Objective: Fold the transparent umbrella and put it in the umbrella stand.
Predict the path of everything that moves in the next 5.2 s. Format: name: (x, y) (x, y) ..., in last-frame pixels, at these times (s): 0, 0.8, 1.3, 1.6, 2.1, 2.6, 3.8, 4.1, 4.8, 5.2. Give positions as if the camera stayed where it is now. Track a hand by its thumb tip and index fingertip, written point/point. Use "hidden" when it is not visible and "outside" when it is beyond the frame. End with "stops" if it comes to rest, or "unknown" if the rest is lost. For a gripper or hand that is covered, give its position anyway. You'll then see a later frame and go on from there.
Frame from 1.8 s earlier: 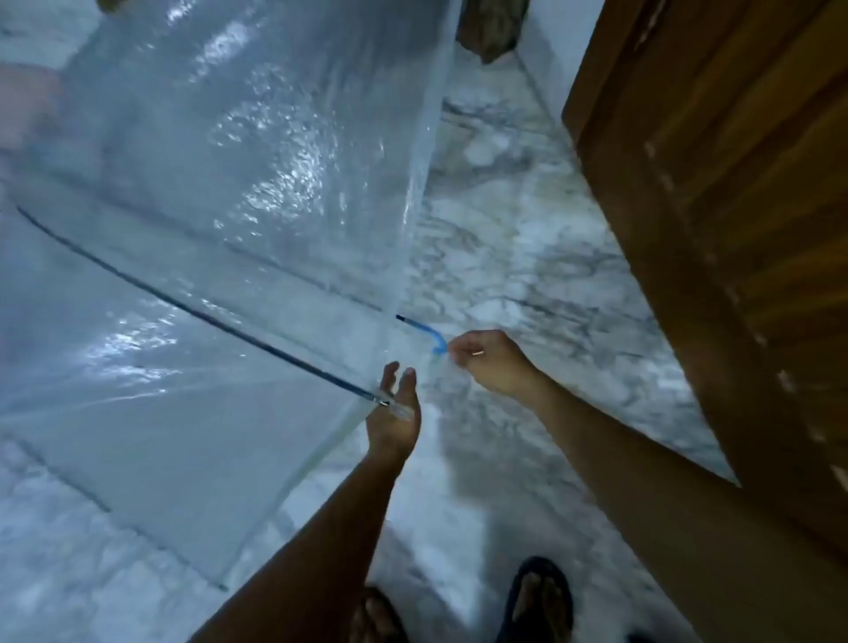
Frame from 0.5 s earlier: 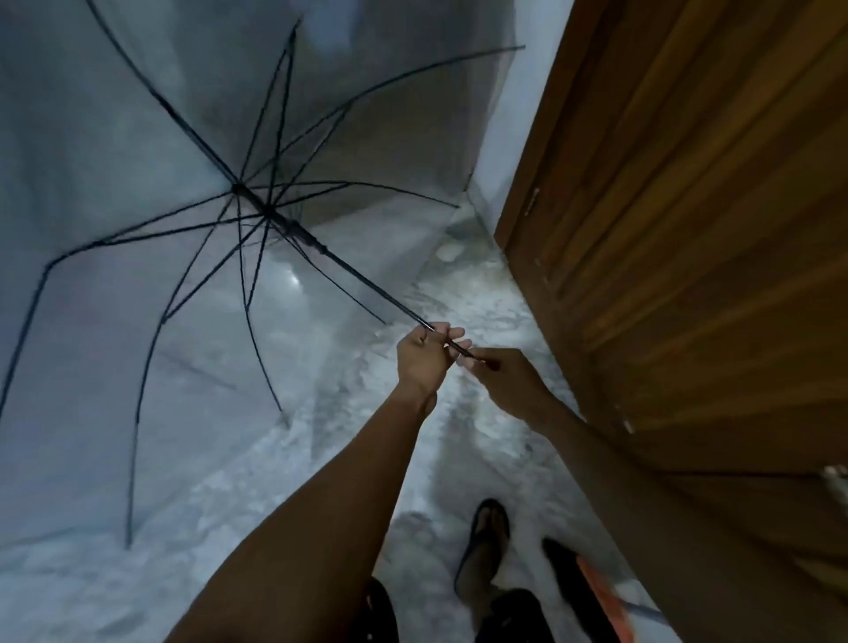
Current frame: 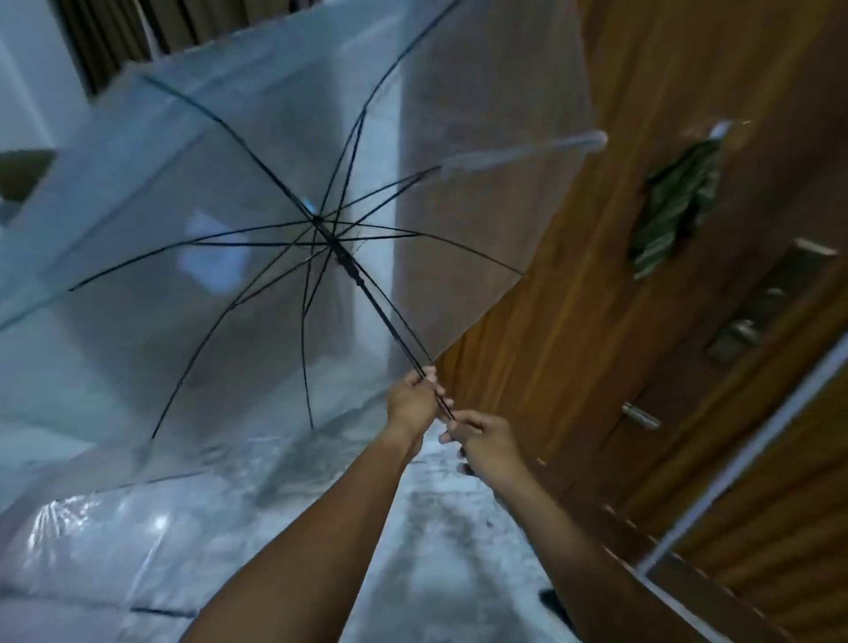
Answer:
left hand: (427, 380)/(437, 378) outside unknown
right hand: (453, 428)/(442, 429) outside unknown

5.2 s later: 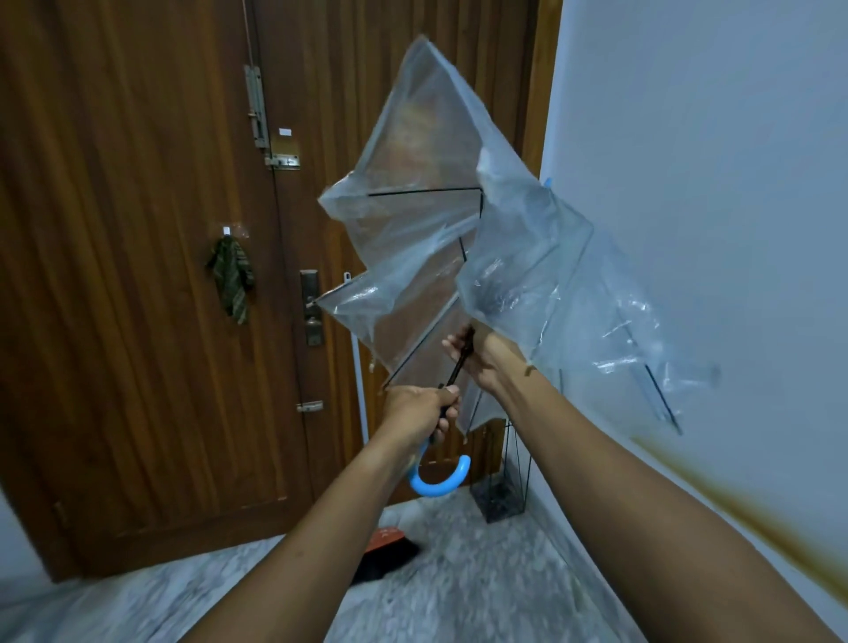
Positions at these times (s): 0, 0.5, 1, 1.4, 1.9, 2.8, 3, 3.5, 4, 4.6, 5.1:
transparent umbrella with blue handle: (484, 278) (522, 269) (513, 285) (482, 303) (425, 286) (407, 224) (344, 253) (386, 315) (391, 358) (369, 378) (362, 379)
left hand: (456, 388)/(460, 402) (459, 395)/(476, 420) (452, 379)/(455, 407) (449, 369)/(453, 398) (403, 357)/(404, 390) (388, 301)/(375, 312) (395, 257)/(388, 272) (390, 302)/(396, 334) (383, 386)/(371, 367) (379, 370)/(383, 348) (378, 354)/(381, 352)
right hand: (466, 332)/(463, 329) (483, 319)/(491, 312) (490, 306)/(479, 321) (471, 326)/(446, 351) (441, 340)/(437, 362) (423, 316)/(434, 283) (402, 357)/(404, 317) (438, 356)/(411, 295) (428, 318)/(400, 274) (386, 314)/(391, 328) (402, 317)/(416, 335)

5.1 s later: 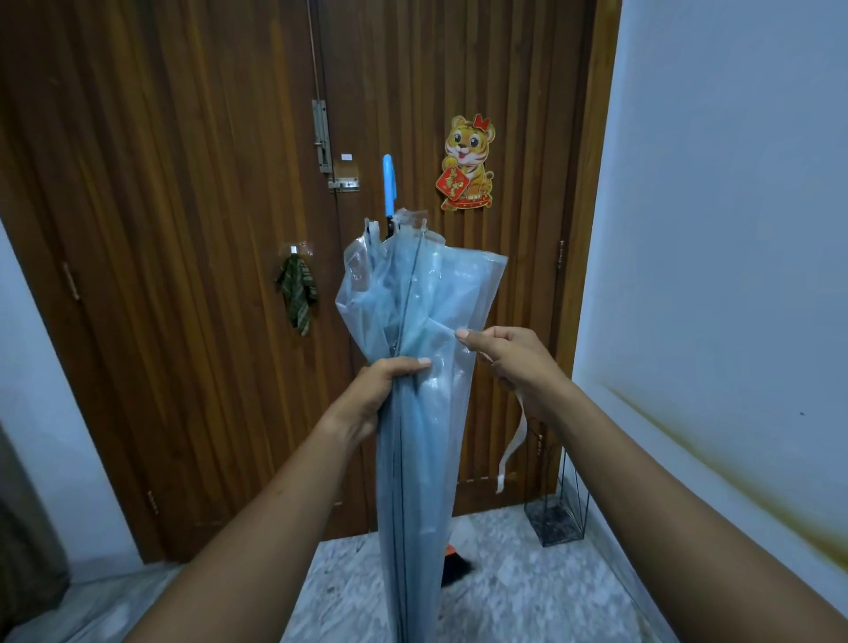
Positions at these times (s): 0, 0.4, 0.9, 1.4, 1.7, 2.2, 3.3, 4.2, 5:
transparent umbrella with blue handle: (417, 391) (425, 389) (424, 390) (406, 389) (408, 388) (413, 388) (452, 390) (438, 396) (464, 371)
left hand: (433, 368)/(436, 366) (442, 377)/(460, 372) (432, 378)/(433, 373) (425, 374)/(422, 370) (432, 378)/(423, 369) (426, 373)/(424, 368) (463, 377)/(511, 379) (462, 415)/(463, 397) (465, 405)/(510, 398)
right hand: (456, 332)/(470, 350) (460, 331)/(455, 339) (481, 333)/(473, 345) (492, 340)/(489, 349) (502, 336)/(494, 339) (498, 339)/(493, 329) (491, 333)/(462, 323) (459, 349)/(484, 356) (496, 321)/(477, 311)

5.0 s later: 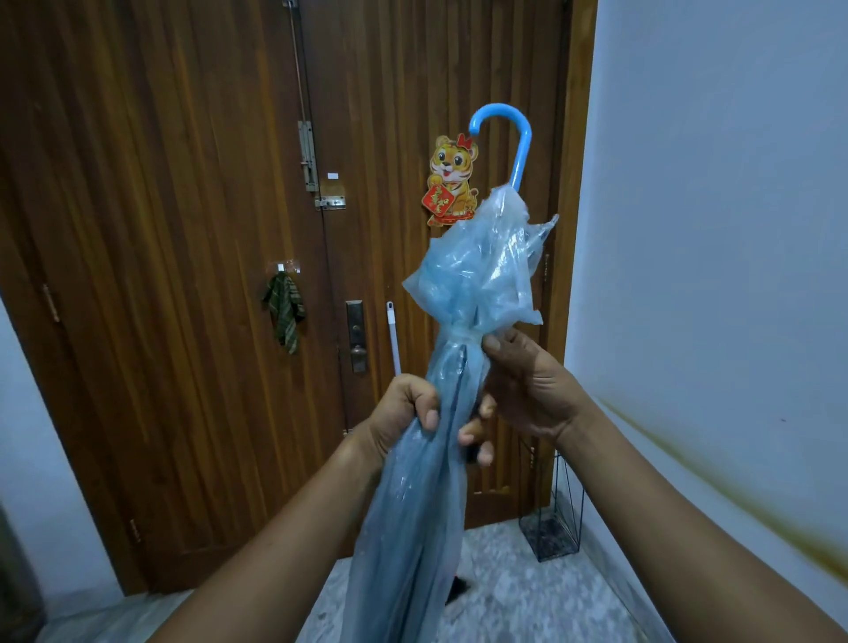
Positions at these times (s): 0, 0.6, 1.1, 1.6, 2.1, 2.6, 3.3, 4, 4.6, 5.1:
transparent umbrella with blue handle: (448, 391) (430, 407) (449, 398) (444, 396) (466, 391) (468, 387) (465, 379) (433, 379) (404, 360) (441, 342)
left hand: (448, 426)/(494, 417) (449, 411)/(439, 381) (443, 435)/(478, 415) (468, 416)/(464, 380) (469, 433)/(505, 421) (490, 402)/(483, 387) (466, 402)/(509, 409) (420, 340)/(451, 334) (395, 330)/(414, 323) (441, 313)/(454, 310)
right hand: (478, 340)/(460, 331) (436, 360)/(446, 375) (468, 357)/(456, 371) (446, 348)/(450, 356) (489, 347)/(489, 352) (490, 345)/(483, 350) (481, 342)/(498, 353) (441, 337)/(442, 336) (414, 331)/(415, 336) (448, 311)/(450, 314)

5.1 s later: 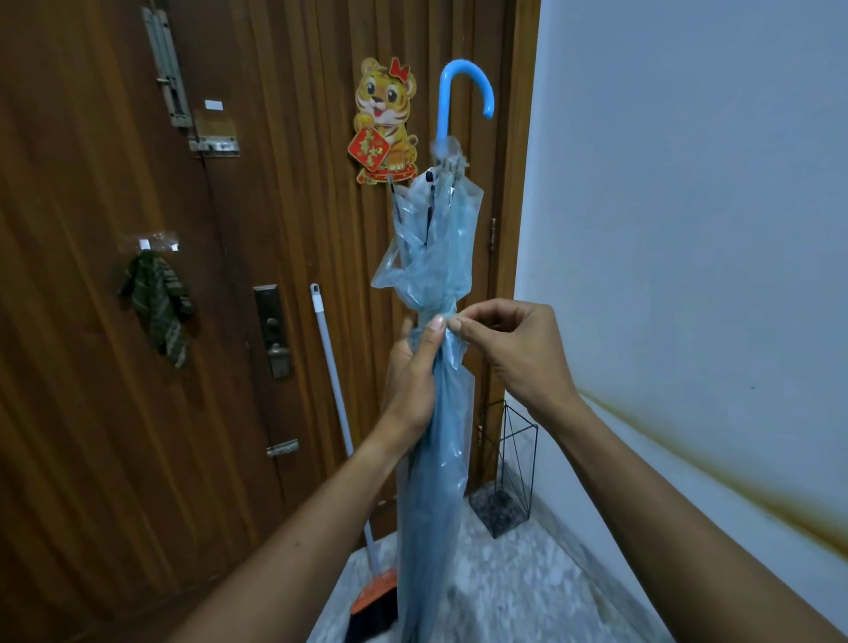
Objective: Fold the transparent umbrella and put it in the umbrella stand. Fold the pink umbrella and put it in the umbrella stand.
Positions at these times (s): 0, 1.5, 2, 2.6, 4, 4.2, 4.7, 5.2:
transparent umbrella with blue handle: (443, 365) (501, 263) (488, 262) (500, 278) (508, 394) (509, 398) (505, 385) hidden
left hand: (439, 318)/(450, 310) (498, 239)/(519, 247) (482, 239)/(503, 271) (493, 256)/(496, 264) (508, 395)/(505, 393) (506, 402)/(506, 401) (482, 389)/(480, 388) (312, 522)/(303, 523)
right hand: (454, 316)/(455, 319) (508, 249)/(499, 247) (490, 244)/(490, 232) (504, 262)/(508, 254) (506, 397)/(514, 404) (509, 402)/(515, 405) (489, 398)/(493, 402) (325, 493)/(322, 488)

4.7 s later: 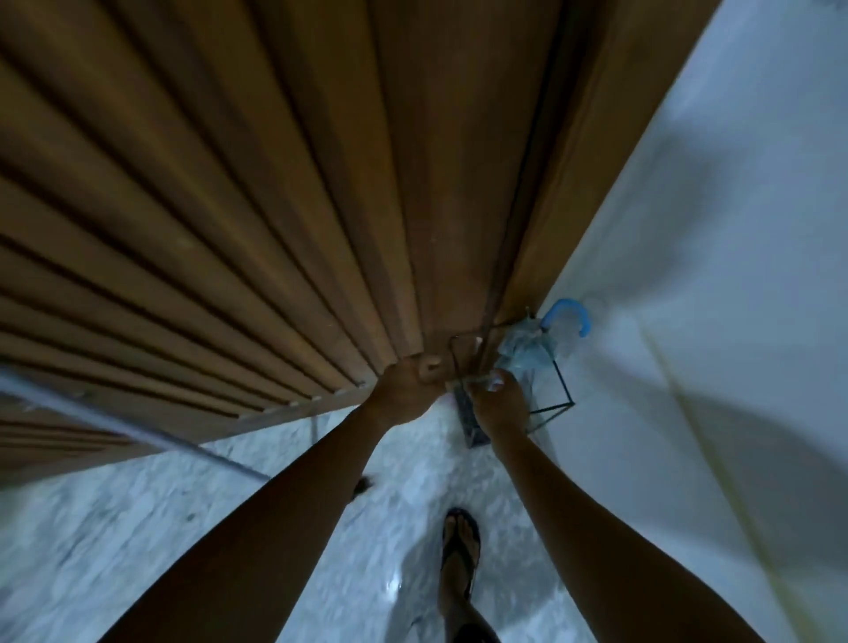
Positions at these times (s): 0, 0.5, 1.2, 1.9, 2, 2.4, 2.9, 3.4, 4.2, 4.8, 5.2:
left hand: (446, 386)/(447, 371) outside outside outside outside outside outside unknown
right hand: (469, 385)/(483, 380) outside outside outside outside outside outside unknown

